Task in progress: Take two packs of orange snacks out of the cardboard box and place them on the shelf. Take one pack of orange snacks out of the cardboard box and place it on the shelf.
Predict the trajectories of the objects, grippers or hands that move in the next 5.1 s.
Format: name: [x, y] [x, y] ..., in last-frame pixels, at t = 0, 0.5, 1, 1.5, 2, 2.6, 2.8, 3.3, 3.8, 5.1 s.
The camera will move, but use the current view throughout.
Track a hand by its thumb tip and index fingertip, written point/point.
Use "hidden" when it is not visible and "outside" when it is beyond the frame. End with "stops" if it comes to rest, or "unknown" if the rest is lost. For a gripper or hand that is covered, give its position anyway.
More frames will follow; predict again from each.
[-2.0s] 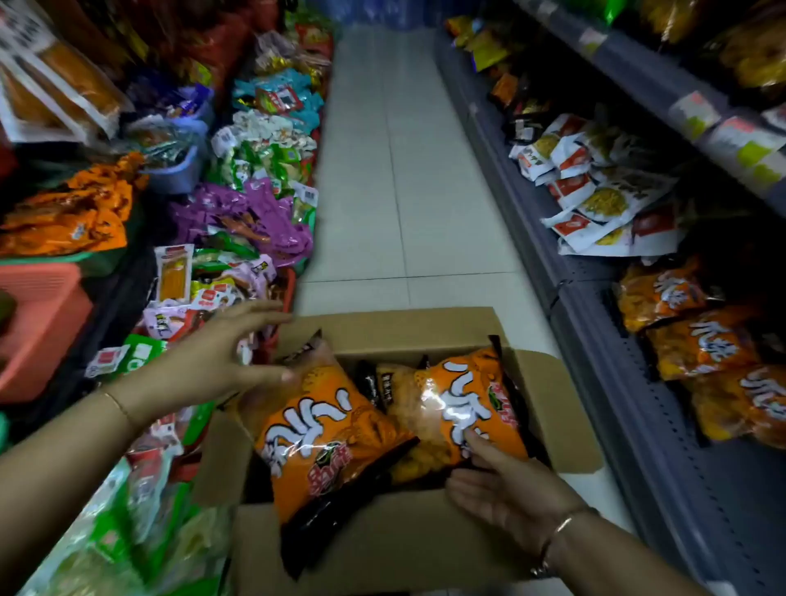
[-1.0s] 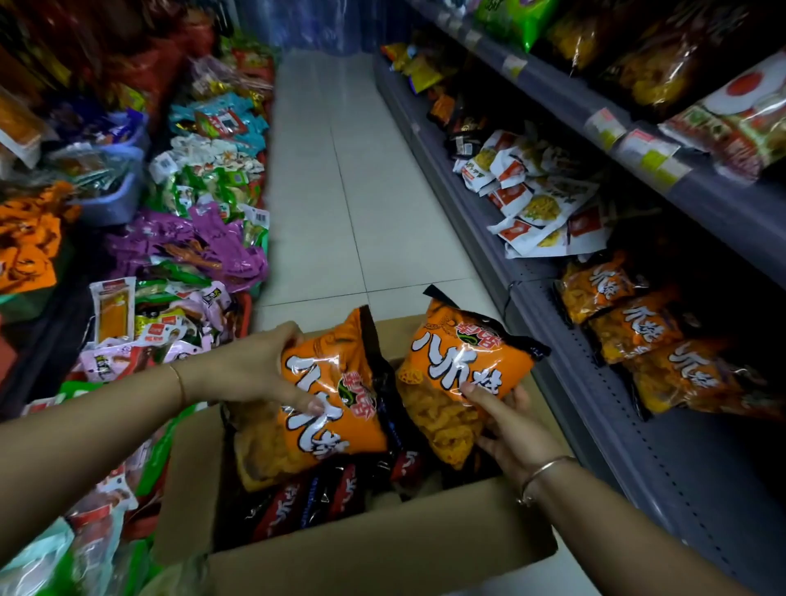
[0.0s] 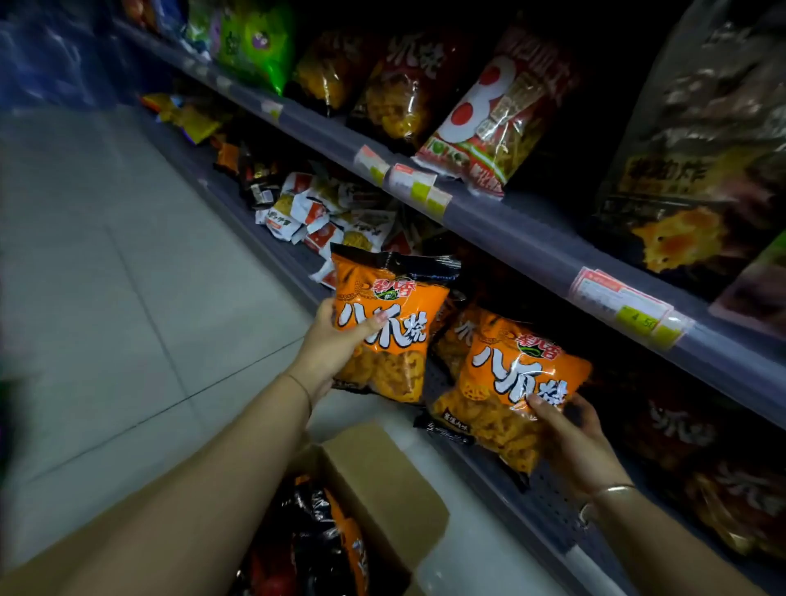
orange snack bag: [384, 326] [423, 320] [434, 316] [437, 317] [433, 315] [425, 320] stops
orange snack bag: [506, 391] [506, 375] [507, 377] [506, 374] [505, 375] [508, 383] stops
orange snack bag: [329, 538] [329, 538] [329, 538] [329, 538] [329, 538] [329, 538] [329, 538] [329, 538] [326, 533] [396, 461]
left hand: [387, 311]/[362, 297] [423, 313]/[412, 293] [434, 306]/[425, 284] [438, 303]/[422, 286] [430, 309]/[394, 286] [270, 500]/[256, 461] outside/[155, 571] [314, 595]/[295, 556] [336, 577]/[305, 565] outside
right hand: [530, 400]/[549, 384] [520, 388]/[543, 374] [510, 395]/[544, 373] [510, 389]/[545, 369] [517, 391]/[556, 375] [404, 495]/[397, 475] [310, 563]/[304, 531] [368, 538]/[357, 516] [403, 521]/[395, 505] [406, 529]/[412, 438]

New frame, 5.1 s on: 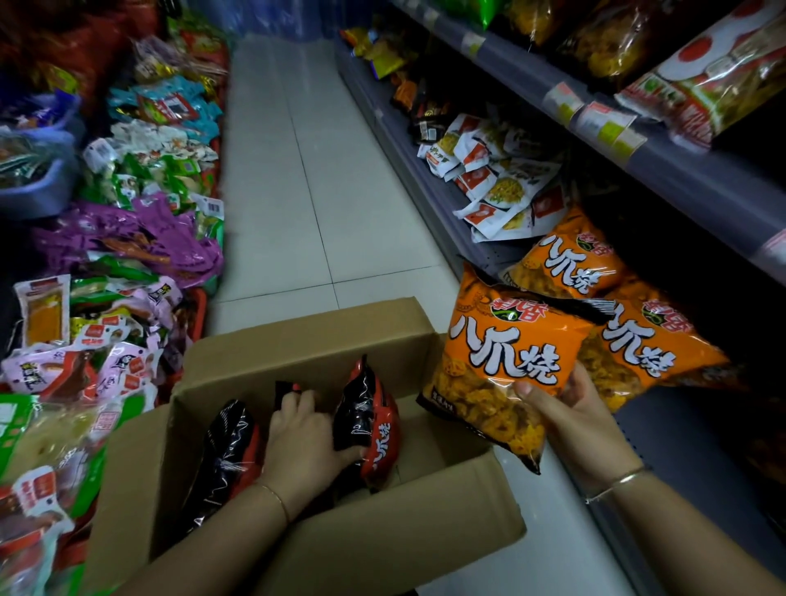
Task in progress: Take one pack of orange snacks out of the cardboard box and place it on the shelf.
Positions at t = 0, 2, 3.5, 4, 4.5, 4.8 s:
orange snack bag: [506, 362] [704, 422] [670, 394] stops
red snack bag: [367, 424] [577, 318] outside outside outside outside
left hand: [371, 442]/[339, 424] [554, 276]/[566, 265] [782, 390]/outside unknown
right hand: [516, 390]/[531, 343] [742, 451]/[742, 424] [709, 490]/outside outside outside outside

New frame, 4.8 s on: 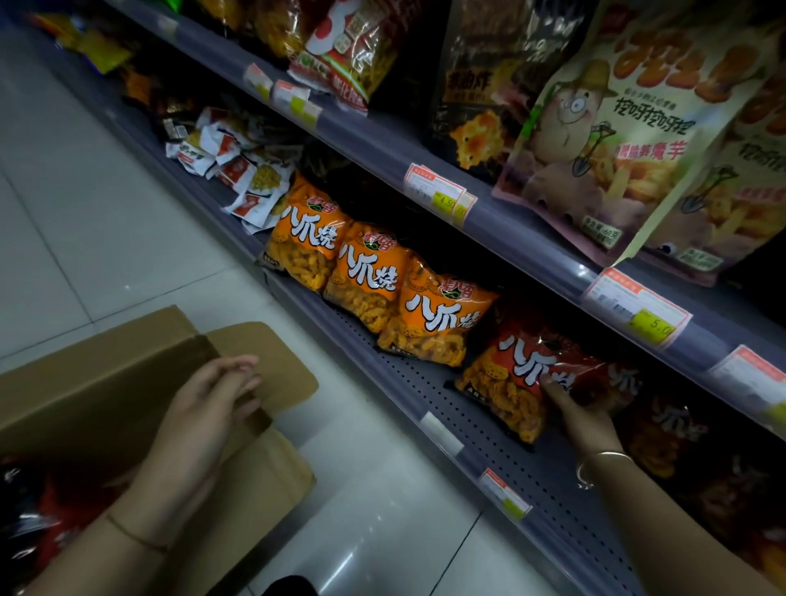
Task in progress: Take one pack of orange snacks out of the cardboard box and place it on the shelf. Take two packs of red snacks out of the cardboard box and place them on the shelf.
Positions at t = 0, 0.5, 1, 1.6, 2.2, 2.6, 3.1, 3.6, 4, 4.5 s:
red snack bag: [526, 372] [499, 377] stops
red snack bag: hidden outside outside outside outside [41, 517] [58, 513] outside [112, 355] [454, 418]
red snack bag: [49, 510] [49, 510] [49, 510] outside [69, 498] [157, 436] [161, 431] [180, 342] [334, 339] [572, 462]
left hand: [241, 368]/[259, 361] [218, 377]/[237, 364] outside outside outside outside [50, 533]/[20, 477] outside [81, 321]/[54, 290] [456, 388]/[421, 346]
right hand: [545, 374]/[569, 373] [450, 381]/[456, 352] [149, 431]/[131, 410] outside/[5, 505] [67, 499]/[35, 461] [161, 429]/[147, 392] [183, 451]/[188, 411] [205, 342]/[216, 310] [375, 321]/[366, 294] [627, 447]/[601, 435]

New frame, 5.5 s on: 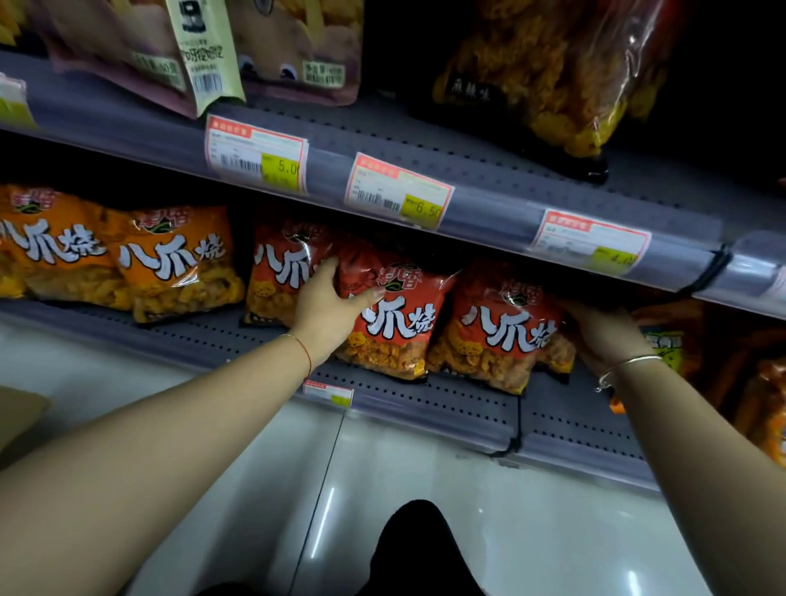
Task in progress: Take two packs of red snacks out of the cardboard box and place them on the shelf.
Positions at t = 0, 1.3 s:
right hand: [548, 293]/[550, 273] [540, 286]/[540, 292]

